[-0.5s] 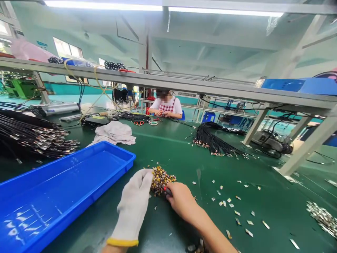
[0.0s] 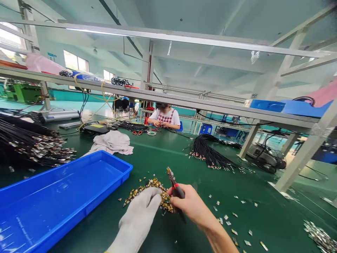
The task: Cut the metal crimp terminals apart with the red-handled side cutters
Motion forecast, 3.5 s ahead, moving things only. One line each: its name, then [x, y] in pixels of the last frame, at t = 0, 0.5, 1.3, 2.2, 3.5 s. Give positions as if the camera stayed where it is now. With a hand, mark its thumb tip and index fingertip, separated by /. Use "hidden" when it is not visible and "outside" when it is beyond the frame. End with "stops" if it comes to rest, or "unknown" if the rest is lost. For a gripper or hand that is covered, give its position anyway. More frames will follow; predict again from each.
red-handled side cutters: [176, 188] [174, 192] [166, 199] [165, 204] [165, 203]
left hand: [156, 195]/[162, 195] [162, 202]/[167, 210] [153, 194]/[158, 199] [141, 185]/[146, 189] [149, 191]/[152, 200]
right hand: [172, 201]/[168, 198] [173, 204]/[169, 206] [161, 203]/[161, 212] [160, 208]/[164, 223] [161, 207]/[164, 219]

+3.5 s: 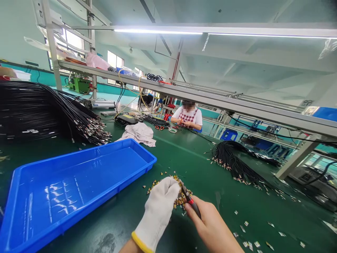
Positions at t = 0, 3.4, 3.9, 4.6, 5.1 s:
red-handled side cutters: [190, 200] hidden hidden [217, 193] [207, 190]
small bunch of metal crimp terminals: hidden outside [182, 241] [201, 212] [191, 196]

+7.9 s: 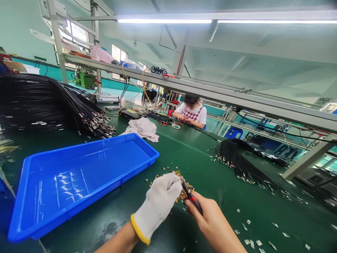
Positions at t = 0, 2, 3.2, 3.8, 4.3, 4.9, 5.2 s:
red-handled side cutters: [192, 199] [256, 171] [226, 181] [207, 190] [206, 191] [203, 189] [201, 190]
small bunch of metal crimp terminals: hidden hidden outside [196, 202] [193, 196] stops
left hand: [178, 182]/[184, 190] [221, 241]/[225, 244] outside [191, 201]/[193, 202] [186, 197]/[190, 209] [186, 193]/[191, 207] [186, 195]/[191, 205]
right hand: [186, 199]/[187, 211] [257, 181]/[249, 181] [224, 185]/[228, 195] [197, 193]/[198, 199] [197, 194]/[196, 196] [195, 191]/[195, 201] [194, 193]/[194, 203]

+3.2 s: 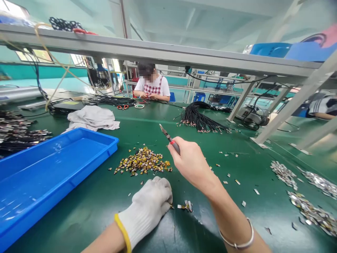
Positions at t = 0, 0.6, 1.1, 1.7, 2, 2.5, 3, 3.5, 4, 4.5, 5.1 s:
red-handled side cutters: [172, 142] [156, 157] [156, 158] [153, 157] [154, 159] [152, 162] [152, 159] [152, 159] [151, 161] [150, 160] [154, 158]
small bunch of metal crimp terminals: [172, 206] [149, 171] [148, 166] [145, 167] [146, 167] [144, 168] [144, 166] [143, 167] [144, 167] [144, 167] [145, 170]
left hand: [166, 203]/[171, 206] [145, 172]/[148, 172] [142, 171]/[148, 178] [140, 168]/[148, 176] [140, 169]/[149, 175] [140, 169]/[148, 173] [139, 168]/[146, 174] [139, 168]/[147, 174] [139, 168]/[148, 169] [139, 168]/[147, 171] [140, 169]/[148, 174]
right hand: [171, 146]/[174, 153] [147, 163]/[150, 167] [149, 163]/[149, 165] [145, 163]/[149, 170] [146, 164]/[150, 172] [147, 166]/[152, 173] [144, 166]/[148, 171] [144, 167]/[150, 173] [147, 166]/[153, 172] [146, 166]/[153, 172] [149, 165]/[151, 172]

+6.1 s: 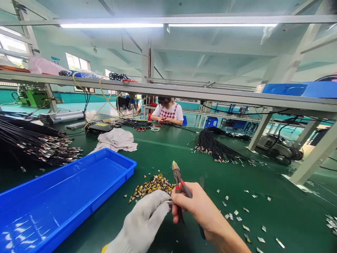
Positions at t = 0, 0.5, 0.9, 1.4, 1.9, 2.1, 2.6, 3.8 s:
red-handled side cutters: [180, 186] [179, 186] [180, 186] [178, 189] [184, 185] [178, 188] [172, 201] [175, 202]
small bunch of metal crimp terminals: [170, 202] [169, 202] [169, 201] [166, 204] [169, 197] [165, 193] [158, 188] [159, 193]
left hand: [167, 202]/[172, 213] [163, 202]/[168, 208] [164, 200]/[167, 211] [165, 197]/[166, 213] [160, 198]/[167, 209] [157, 196]/[164, 202] [151, 195]/[159, 199] [152, 195]/[161, 199]
right hand: [174, 197]/[175, 204] [171, 194]/[172, 202] [170, 191]/[171, 198] [169, 194]/[171, 204] [172, 187]/[174, 193] [172, 195]/[171, 198] [165, 207]/[171, 217] [170, 207]/[175, 213]

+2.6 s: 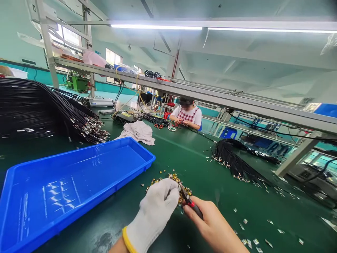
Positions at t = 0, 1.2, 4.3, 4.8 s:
red-handled side cutters: [190, 202] [190, 203] [210, 190] [210, 191]
left hand: [171, 190]/[178, 196] [173, 190]/[180, 197] [199, 199]/[197, 213] [194, 200]/[192, 211]
right hand: [183, 205]/[187, 217] [185, 207]/[188, 214] [198, 194]/[198, 200] [197, 195]/[194, 196]

